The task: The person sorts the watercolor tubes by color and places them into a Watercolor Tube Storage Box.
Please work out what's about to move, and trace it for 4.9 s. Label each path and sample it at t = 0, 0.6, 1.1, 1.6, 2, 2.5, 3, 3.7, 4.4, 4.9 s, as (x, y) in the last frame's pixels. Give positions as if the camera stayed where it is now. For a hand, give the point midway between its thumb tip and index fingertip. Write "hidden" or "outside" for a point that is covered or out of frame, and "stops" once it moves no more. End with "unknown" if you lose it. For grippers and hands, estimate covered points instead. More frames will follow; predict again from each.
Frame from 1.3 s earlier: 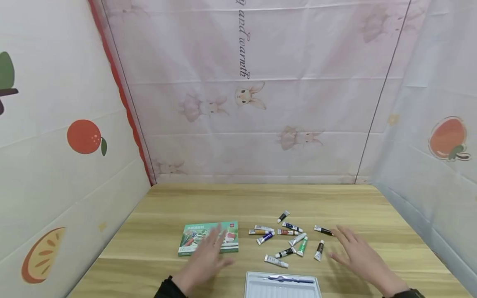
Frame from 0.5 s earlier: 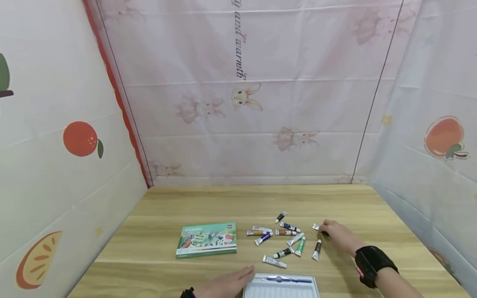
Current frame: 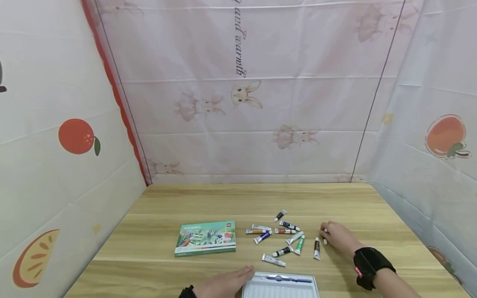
black paint tube: (324, 236) (332, 236) (331, 240) (331, 243) (322, 247) (309, 271) hidden hidden hidden (308, 292)
right hand: (317, 233) (327, 233) (326, 238) (324, 243) (315, 249) (302, 274) outside outside outside (278, 252)

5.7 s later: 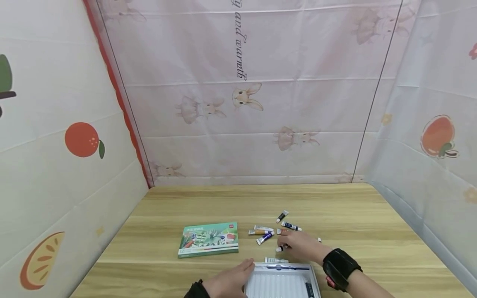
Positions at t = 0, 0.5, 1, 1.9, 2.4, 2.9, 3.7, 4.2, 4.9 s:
dark green paint tube: (284, 248) (290, 263) (293, 279) (305, 291) (304, 290) (302, 282) stops
dark gray paint tube: (282, 216) (282, 216) (282, 216) (282, 216) (282, 216) (281, 216) (279, 216) (279, 226) (279, 248)
right hand: (277, 248) (282, 264) (284, 282) (298, 293) (297, 291) (282, 223) (275, 218) (274, 228) (274, 250)

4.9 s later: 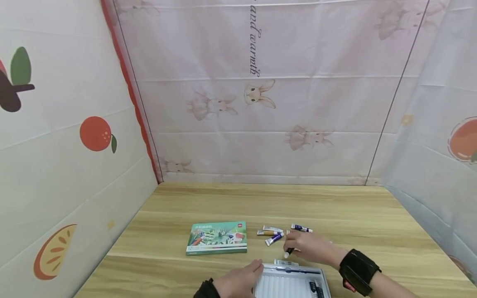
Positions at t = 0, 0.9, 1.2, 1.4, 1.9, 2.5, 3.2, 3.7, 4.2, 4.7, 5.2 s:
dark gray paint tube: (289, 251) (302, 290) (304, 296) (307, 296) stops
right hand: (284, 253) (296, 291) (297, 297) (300, 297) outside outside (325, 251) (325, 251) (329, 256) (324, 258) (319, 258)

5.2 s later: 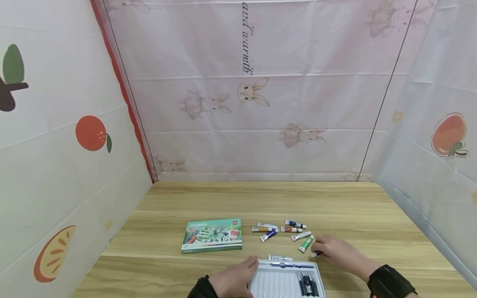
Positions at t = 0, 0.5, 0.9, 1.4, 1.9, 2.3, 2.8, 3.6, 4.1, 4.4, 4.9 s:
dark brown paint tube: (318, 252) (308, 261) (298, 278) (293, 294) (295, 292) (296, 290) stops
bright green paint tube: (306, 243) (306, 243) (306, 243) (306, 243) (306, 243) (306, 243) (305, 246) (310, 250) (309, 250) (307, 250) (299, 258)
right hand: (312, 253) (302, 262) (291, 280) outside (292, 294) (291, 295) (303, 249) (304, 250) (302, 251) (301, 252) (293, 259)

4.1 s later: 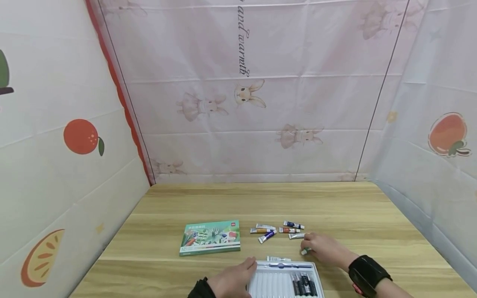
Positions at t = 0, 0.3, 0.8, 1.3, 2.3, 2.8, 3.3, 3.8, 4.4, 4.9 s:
bright green paint tube: (307, 250) (305, 250) (297, 258) (288, 277) (289, 287) stops
light gray paint tube: (298, 236) (298, 236) (298, 236) (298, 236) (298, 236) (298, 235) (300, 245) (304, 250) (302, 251) (298, 253)
right hand: (300, 251) (299, 252) (291, 259) (281, 279) (285, 295) (298, 243) (297, 248) (298, 252) (297, 253) (293, 254)

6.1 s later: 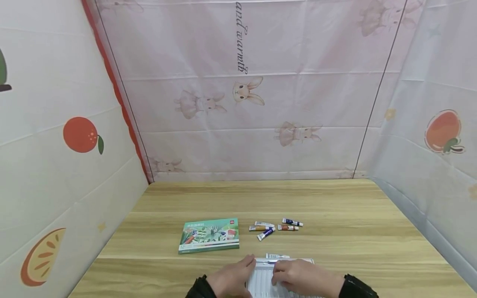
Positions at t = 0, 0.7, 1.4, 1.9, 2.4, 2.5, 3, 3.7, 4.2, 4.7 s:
white paint tube: (277, 256) (277, 256) (277, 258) (293, 252) (296, 249) (296, 248) (293, 249) (282, 260) (274, 279) (277, 287)
right hand: (272, 285) (279, 291) (277, 260) (288, 252) (292, 249) (292, 249) (288, 250) (276, 261) (269, 278) (270, 288)

